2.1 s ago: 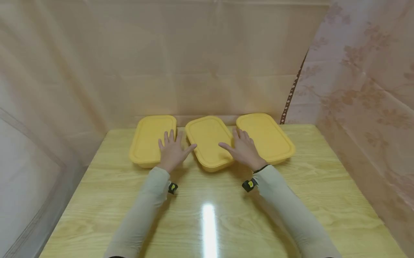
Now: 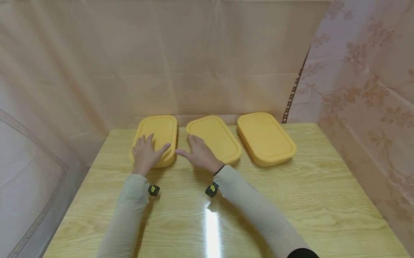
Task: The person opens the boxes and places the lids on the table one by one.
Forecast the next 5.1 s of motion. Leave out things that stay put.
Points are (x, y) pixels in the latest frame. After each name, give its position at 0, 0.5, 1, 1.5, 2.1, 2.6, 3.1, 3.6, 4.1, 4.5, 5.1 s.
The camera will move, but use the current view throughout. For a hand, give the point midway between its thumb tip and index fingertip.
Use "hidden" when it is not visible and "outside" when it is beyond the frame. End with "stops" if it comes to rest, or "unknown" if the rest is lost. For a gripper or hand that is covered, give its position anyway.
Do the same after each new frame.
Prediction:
left hand: (161, 138) (154, 142) (148, 143) (142, 145) (139, 147) (139, 148) (143, 151) stops
right hand: (183, 141) (177, 145) (173, 149) (171, 150) (171, 149) (170, 149) (171, 148) (168, 149) (167, 153) stops

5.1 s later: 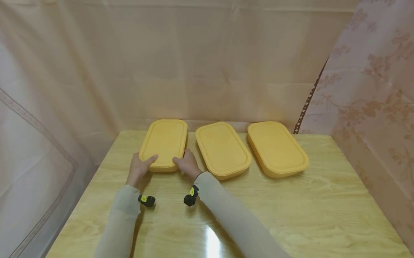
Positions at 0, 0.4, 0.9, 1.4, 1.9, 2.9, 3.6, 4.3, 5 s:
yellow plastic lid: (164, 143) (164, 143) (167, 142) (172, 144) (177, 143) (175, 142) (167, 142) stops
yellow plastic box base: (164, 149) (165, 149) (167, 149) (173, 149) (178, 149) (175, 148) (168, 148) stops
left hand: (152, 152) (151, 153) (156, 154) (160, 154) (164, 153) (162, 153) (154, 154) (156, 154) (165, 153)
right hand: (178, 157) (178, 157) (180, 157) (187, 157) (192, 156) (190, 157) (181, 156) stops

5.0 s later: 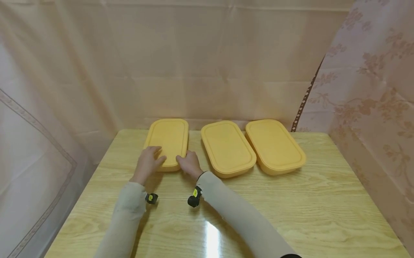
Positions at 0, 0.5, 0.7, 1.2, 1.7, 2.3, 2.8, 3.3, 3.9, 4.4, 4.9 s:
left hand: (164, 152) (173, 161) (173, 162) (173, 163) (172, 162) (173, 163) (172, 162) (173, 163) (173, 163) (175, 164) (177, 164)

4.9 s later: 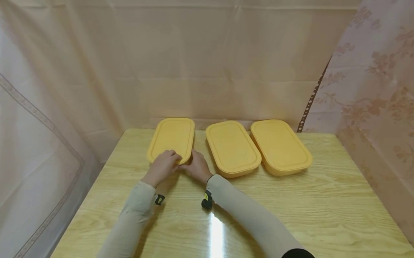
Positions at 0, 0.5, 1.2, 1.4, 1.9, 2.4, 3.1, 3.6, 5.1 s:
yellow plastic lid: (172, 140) (172, 141) (171, 138) (171, 137) (170, 134) (168, 131) (164, 128) (162, 127) (147, 127)
left hand: (181, 164) (180, 164) (178, 158) (178, 156) (174, 152) (171, 149) (160, 145) (155, 144) (136, 142)

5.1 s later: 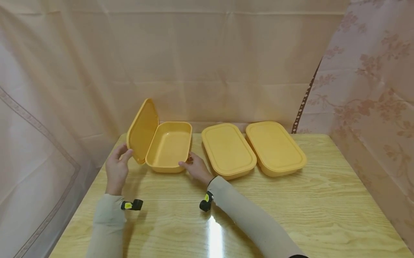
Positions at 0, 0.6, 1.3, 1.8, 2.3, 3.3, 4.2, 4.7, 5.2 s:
yellow plastic lid: (142, 131) (139, 133) (140, 138) (140, 140) (140, 140) (139, 140) (138, 141) (136, 142) (134, 144)
left hand: (132, 146) (128, 146) (130, 150) (130, 152) (130, 154) (125, 154) (121, 154) (118, 155) (115, 156)

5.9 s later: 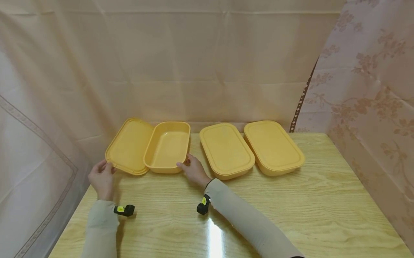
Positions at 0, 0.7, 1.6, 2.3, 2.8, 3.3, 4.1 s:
yellow plastic lid: (131, 146) (129, 148) (128, 151) (128, 151) (128, 153) (126, 155) (125, 156)
left hand: (111, 160) (108, 163) (107, 168) (108, 171) (110, 175) (107, 177) (111, 180)

